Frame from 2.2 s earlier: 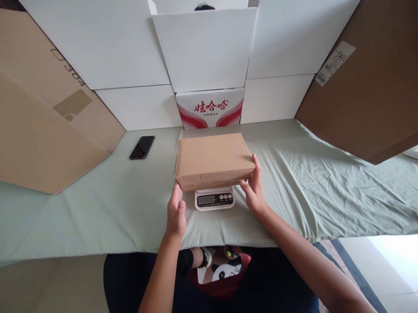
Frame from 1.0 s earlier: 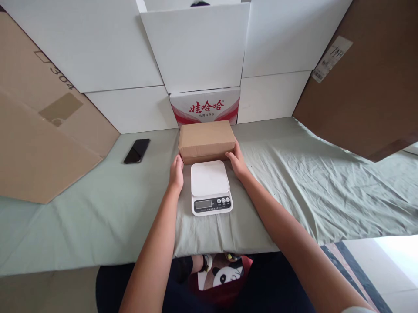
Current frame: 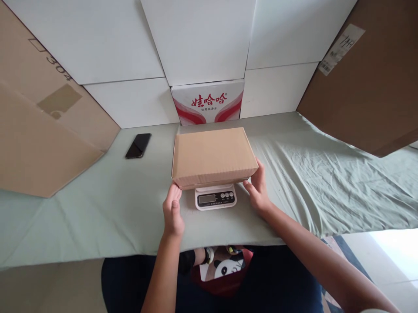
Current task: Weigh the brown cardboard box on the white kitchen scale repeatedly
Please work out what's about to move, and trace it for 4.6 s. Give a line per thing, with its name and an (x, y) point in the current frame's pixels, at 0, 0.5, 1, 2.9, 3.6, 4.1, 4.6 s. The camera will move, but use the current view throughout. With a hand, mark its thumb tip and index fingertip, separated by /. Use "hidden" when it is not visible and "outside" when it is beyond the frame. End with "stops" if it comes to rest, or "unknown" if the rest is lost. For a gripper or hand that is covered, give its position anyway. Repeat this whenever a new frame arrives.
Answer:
small brown cardboard box: (214, 158) (214, 159) (214, 156) (211, 135) (213, 159) stops
left hand: (172, 200)/(180, 177) (172, 199)/(177, 176) (171, 197)/(179, 173) (175, 171)/(182, 154) (174, 198)/(180, 177) (168, 198)/(175, 174) (173, 198)/(180, 175)
right hand: (244, 182)/(251, 158) (245, 180)/(251, 157) (247, 177)/(260, 147) (235, 155)/(250, 127) (242, 178)/(252, 151) (254, 171)/(261, 146) (248, 174)/(250, 151)

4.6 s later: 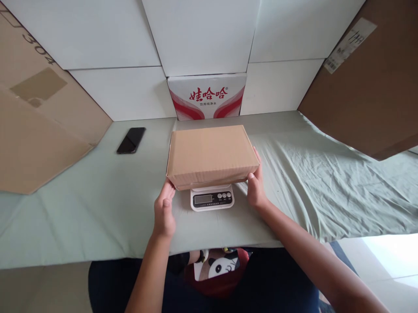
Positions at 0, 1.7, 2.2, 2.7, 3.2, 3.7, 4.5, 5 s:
small brown cardboard box: (212, 157) (211, 123) (213, 155) (209, 156) (210, 156) (210, 157) (209, 129) (208, 132)
left hand: (166, 198)/(175, 173) (179, 151)/(184, 143) (173, 193)/(179, 174) (173, 189)/(174, 174) stops
right hand: (248, 174)/(251, 149) (232, 150)/(240, 125) (245, 185)/(251, 155) (244, 179)/(248, 154) (247, 178)/(250, 153) (249, 177)/(254, 151) (235, 137)/(238, 121) (250, 130)/(248, 123)

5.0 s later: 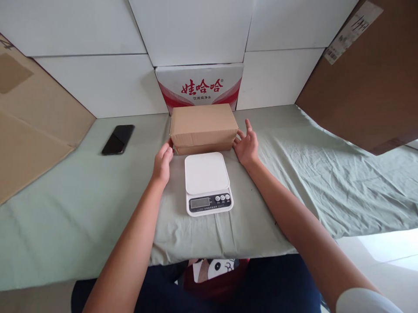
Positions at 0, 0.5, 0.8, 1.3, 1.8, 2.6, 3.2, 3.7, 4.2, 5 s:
small brown cardboard box: (203, 129) (204, 125) (202, 127) (209, 154) (208, 155) (208, 155) (205, 128) (203, 130) (204, 128) (212, 150)
left hand: (172, 147)/(176, 139) (175, 149)/(180, 140) (161, 165)/(169, 148) (164, 198)/(171, 175) (128, 211)/(152, 171) (146, 208)/(166, 176) (170, 143)/(176, 136) (168, 144)/(175, 138) (172, 148)/(175, 139) (171, 202)/(172, 178)
right hand: (249, 127)/(246, 118) (234, 138)/(233, 118) (243, 160)/(246, 129) (250, 176)/(250, 152) (257, 172)/(256, 151) (251, 178)/(249, 150) (240, 131)/(234, 126) (243, 133)/(237, 126) (233, 138)/(231, 124) (246, 178)/(248, 149)

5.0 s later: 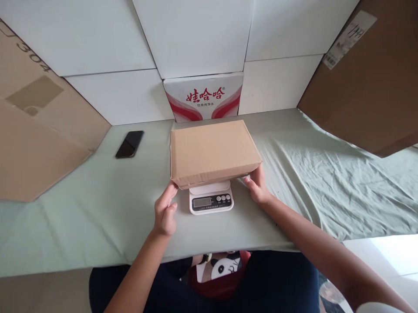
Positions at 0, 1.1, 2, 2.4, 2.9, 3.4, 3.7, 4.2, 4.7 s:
small brown cardboard box: (214, 154) (211, 159) (207, 128) (207, 134) (208, 134) (208, 126) (210, 141) (210, 154) (209, 156)
left hand: (176, 201)/(177, 179) (171, 203)/(170, 183) (180, 148)/(184, 140) (179, 148)/(184, 144) (174, 148)/(179, 142) (177, 152)/(180, 142) (176, 181)/(177, 161) (175, 193)/(173, 172) (174, 199)/(172, 178)
right hand: (245, 180)/(247, 152) (253, 180)/(250, 153) (228, 146)/(234, 127) (229, 148)/(232, 129) (234, 143)/(238, 127) (234, 146)/(235, 127) (243, 171)/(245, 147) (244, 173)/(244, 151) (246, 175)/(244, 154)

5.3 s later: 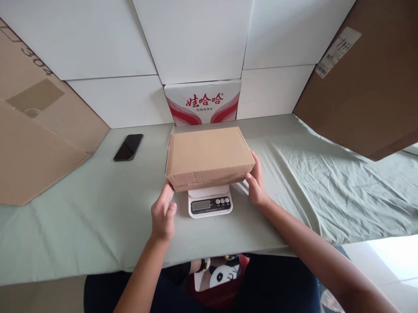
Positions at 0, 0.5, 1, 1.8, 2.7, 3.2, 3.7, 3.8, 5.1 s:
small brown cardboard box: (209, 158) (208, 132) (206, 137) (205, 132) (211, 163) (211, 163) (211, 162) (213, 157) (206, 138)
left hand: (175, 200)/(172, 178) (173, 149)/(178, 140) (173, 150)/(178, 144) unknown
right hand: (245, 175)/(247, 151) (234, 142)/(235, 124) (238, 141)/(241, 131) (227, 150)/(230, 130) (243, 188)/(249, 160) (255, 180)/(258, 155) (250, 183)/(254, 154) (252, 179)/(257, 148) (240, 142)/(239, 131)

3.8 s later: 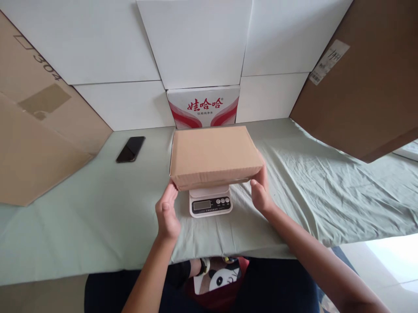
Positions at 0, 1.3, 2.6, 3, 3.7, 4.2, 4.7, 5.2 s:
small brown cardboard box: (214, 157) (207, 140) (207, 140) (206, 133) (209, 162) (209, 164) (207, 162) (206, 136)
left hand: (161, 200)/(176, 176) (164, 150)/(175, 147) (173, 152)/(181, 148) (170, 163)/(176, 150) (168, 195)/(172, 178) (166, 198)/(171, 181) (167, 200)/(170, 181) (176, 150)/(182, 150)
right hand: (251, 178)/(256, 149) (239, 143)/(238, 134) (234, 146)/(233, 133) (237, 155)/(239, 132) (245, 184)/(245, 160) (248, 184)/(248, 163) (245, 186)/(245, 159) (229, 148)/(233, 133)

